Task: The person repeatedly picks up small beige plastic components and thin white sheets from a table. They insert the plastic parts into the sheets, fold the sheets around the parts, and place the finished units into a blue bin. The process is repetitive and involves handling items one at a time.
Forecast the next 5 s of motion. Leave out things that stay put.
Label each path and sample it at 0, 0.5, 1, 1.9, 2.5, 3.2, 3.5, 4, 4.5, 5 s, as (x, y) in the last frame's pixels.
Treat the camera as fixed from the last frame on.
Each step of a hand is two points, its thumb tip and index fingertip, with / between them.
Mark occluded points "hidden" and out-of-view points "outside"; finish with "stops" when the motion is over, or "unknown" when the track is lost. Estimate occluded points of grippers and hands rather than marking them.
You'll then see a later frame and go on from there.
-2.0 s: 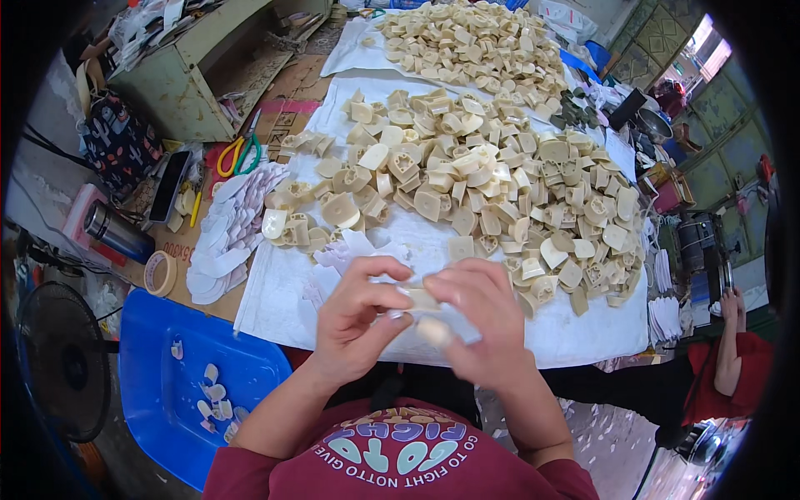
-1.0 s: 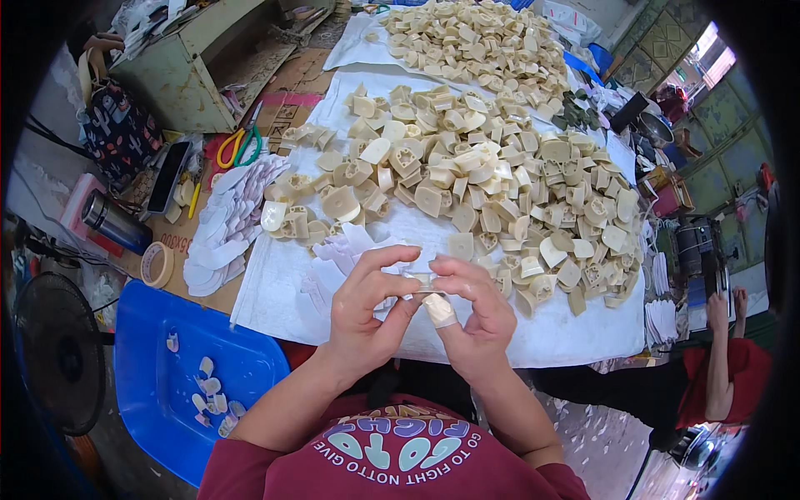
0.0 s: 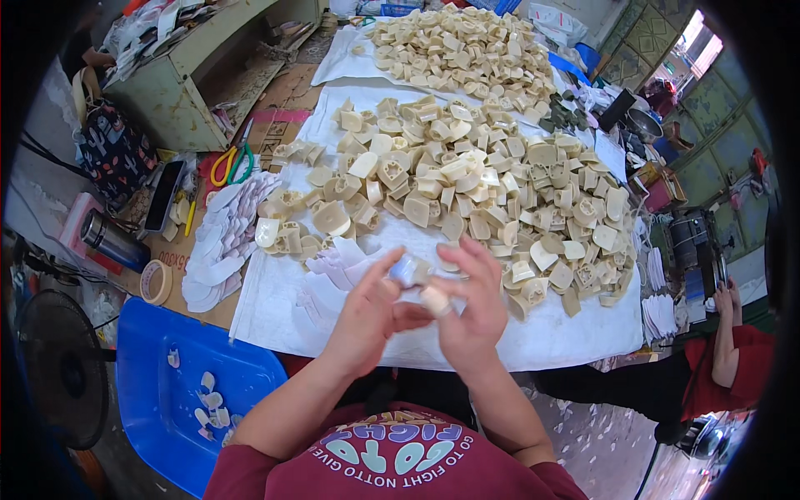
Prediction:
beige plastic heel piece: (411, 270) (402, 305) (401, 286) (414, 305) (415, 286) (390, 291) (241, 347) (233, 423) stops
thin white and lilac sheet: (404, 269) (404, 292) (389, 275) (405, 316) (413, 299) (390, 280) (238, 338) hidden hidden hidden
thin white and lilac sheet: hidden hidden hidden hidden hidden hidden hidden (339, 306) (356, 279) (366, 287)
left hand: (397, 281)/(402, 247) (386, 272)/(387, 229) (395, 278)/(389, 231) (393, 324)/(412, 276) (420, 298)/(403, 266) (397, 306)/(373, 279) (258, 353)/(235, 335) (333, 305)/(332, 305) (343, 282)/(351, 286) (366, 292)/(379, 281)
right hand: (422, 296)/(426, 285) (413, 294)/(396, 260) (400, 309)/(394, 263) (427, 287)/(417, 279) (434, 261)/(417, 250) (386, 303)/(381, 274) (346, 318)/(343, 293) (358, 312)/(355, 304) (389, 301)/(389, 286) (388, 291)/(387, 294)

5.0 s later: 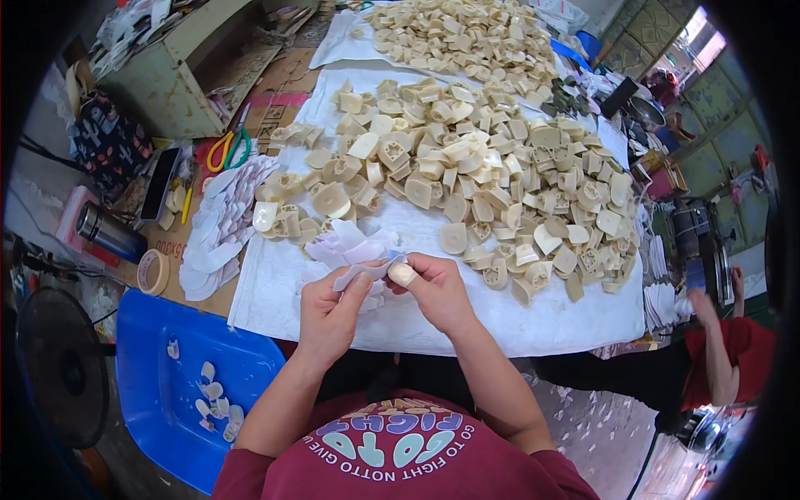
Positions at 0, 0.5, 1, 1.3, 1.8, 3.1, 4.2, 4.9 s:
beige plastic heel piece: (454, 237) (459, 234) (450, 280) (412, 297) (418, 285) (428, 275) (416, 312) (408, 277)
thin white and lilac sheet: (366, 270) (344, 254) (367, 241) (383, 262) (387, 265) (406, 280) (438, 291) (405, 270)
left hand: (367, 276)/(380, 264) (346, 254)/(362, 245) (355, 231)/(373, 218) (373, 264)/(404, 242) (382, 269)/(403, 246) (396, 287)/(413, 255) (390, 329)/(402, 322) (401, 289)/(397, 279)
right hand: (389, 274)/(388, 278) (472, 246)/(476, 235) (457, 275)/(468, 245) (420, 307)/(430, 286) (426, 296)/(439, 276) (421, 288)/(430, 266) (460, 303)/(436, 282) (420, 305)/(421, 269)

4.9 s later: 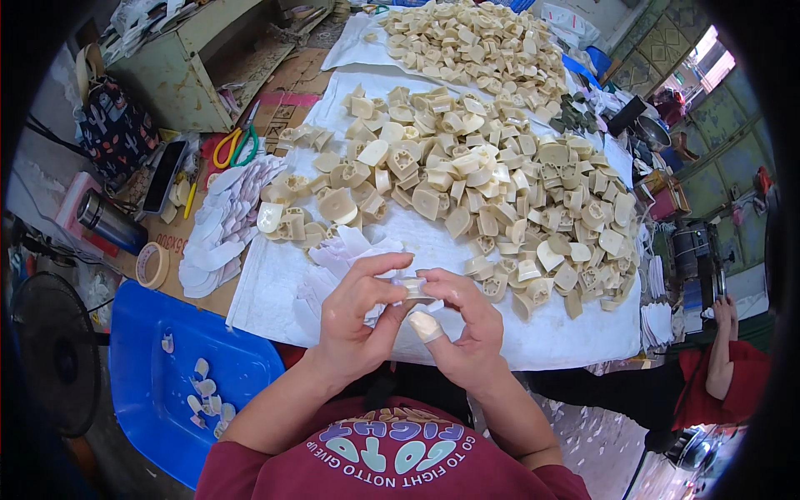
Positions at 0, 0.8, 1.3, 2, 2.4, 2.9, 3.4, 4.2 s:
thin white and lilac sheet: (411, 282) (410, 298) (403, 301) (397, 310) (403, 309) (396, 272) (404, 304) (412, 317)
left hand: (405, 301)/(403, 292) (406, 312)/(407, 300) (408, 312)/(410, 299) (383, 264)/(402, 236) (397, 253)/(403, 225) (398, 282)/(400, 228) (408, 316)/(424, 238) (410, 318)/(413, 281)
right hand: (424, 318)/(427, 282) (441, 311)/(439, 297) (434, 310)/(437, 298) (414, 304)/(404, 262) (409, 289)/(398, 256) (405, 311)/(403, 260) (439, 283)/(424, 251) (441, 284)/(426, 275)

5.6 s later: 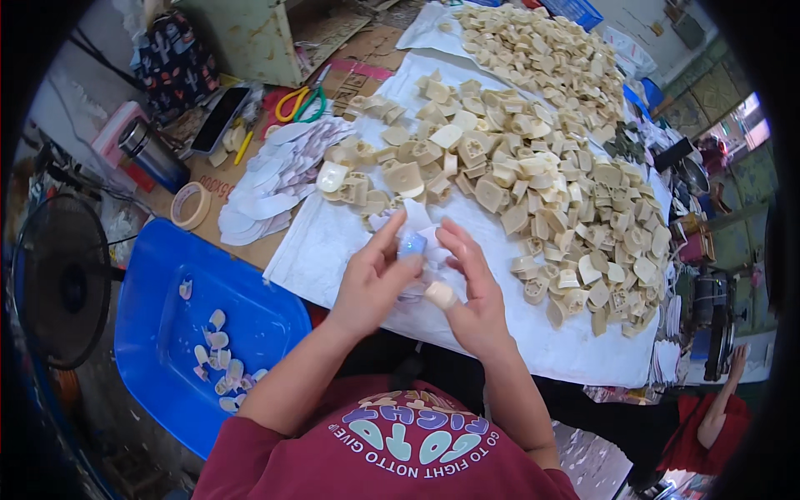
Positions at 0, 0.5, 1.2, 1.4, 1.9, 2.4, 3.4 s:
beige plastic heel piece: (411, 250) (374, 288) hidden hidden hidden hidden hidden
thin white and lilac sheet: (411, 245) (375, 277) hidden hidden hidden hidden hidden
beige plastic heel piece: (525, 266) (525, 266) (525, 266) (525, 266) (525, 266) (524, 268) (469, 230)
thin white and lilac sheet: hidden hidden hidden hidden (309, 251) (422, 213) (466, 179)
left hand: (418, 261)/(416, 234) (352, 242)/(380, 270) (315, 286)/(318, 298) (324, 285)/(326, 302) (294, 249)/(296, 253) (401, 208)/(418, 197) (463, 173)/(482, 201)
right hand: (435, 281)/(443, 238) (382, 310)/(380, 266) (382, 306)/(373, 295) (377, 307)/(367, 297) (384, 313)/(370, 294) (523, 288)/(535, 258) (542, 254)/(546, 231)

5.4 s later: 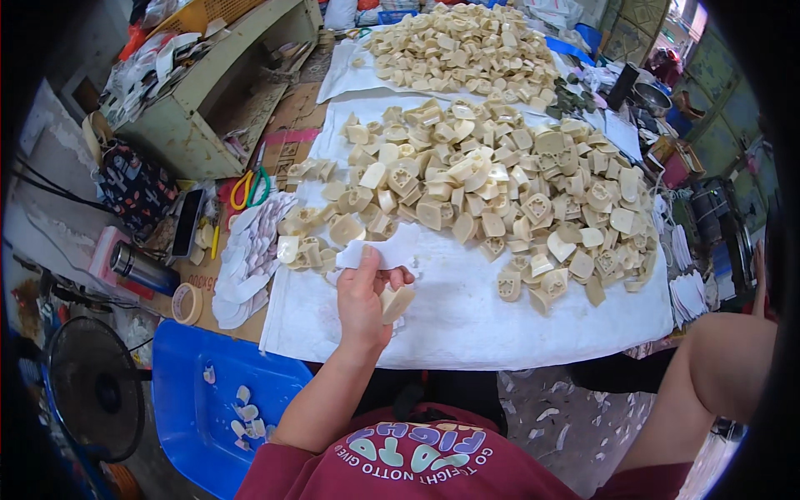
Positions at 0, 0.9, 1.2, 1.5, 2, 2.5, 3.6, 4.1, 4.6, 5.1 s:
beige plastic heel piece: (396, 302) (399, 298) (407, 298) (408, 299) (382, 297) (438, 276) (434, 283) (439, 288) (445, 277) (435, 284)
thin white and lilac sheet: (379, 252) (380, 254) (389, 251) (394, 249) (362, 241) (390, 257) (412, 271) (417, 291) (421, 284) (421, 283)
left hand: (369, 246)/(392, 259) (375, 245)/(399, 269) (380, 245)/(407, 262) (382, 244)/(408, 260) (335, 241)/(377, 245) (371, 256)/(388, 236) (400, 281)/(413, 259) (421, 288)/(428, 264) (413, 281)/(429, 257) (421, 282)/(426, 274)

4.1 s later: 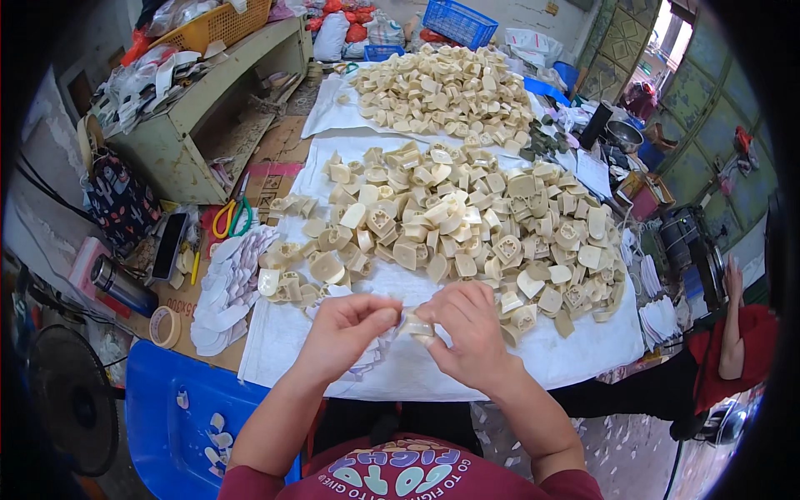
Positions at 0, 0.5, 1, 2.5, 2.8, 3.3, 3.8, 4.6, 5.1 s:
beige plastic heel piece: (416, 325) (422, 315) (413, 322) (409, 330) (402, 324) (388, 322) (387, 337) (393, 328) (401, 327)
left hand: (399, 325)/(405, 302) (393, 318)/(407, 296) (400, 319)/(404, 312) (404, 325)/(395, 309) (405, 325)/(400, 315) (369, 305)/(386, 286) (356, 296)/(378, 273) (387, 308)/(375, 270) (408, 353)/(371, 269)
right hand: (435, 333)/(431, 317) (416, 330)/(418, 313) (409, 332)/(420, 318) (423, 339)/(420, 317) (419, 329)/(422, 319) (406, 345)/(403, 325) (413, 345)/(395, 302) (389, 345)/(384, 302) (406, 347)/(397, 297)

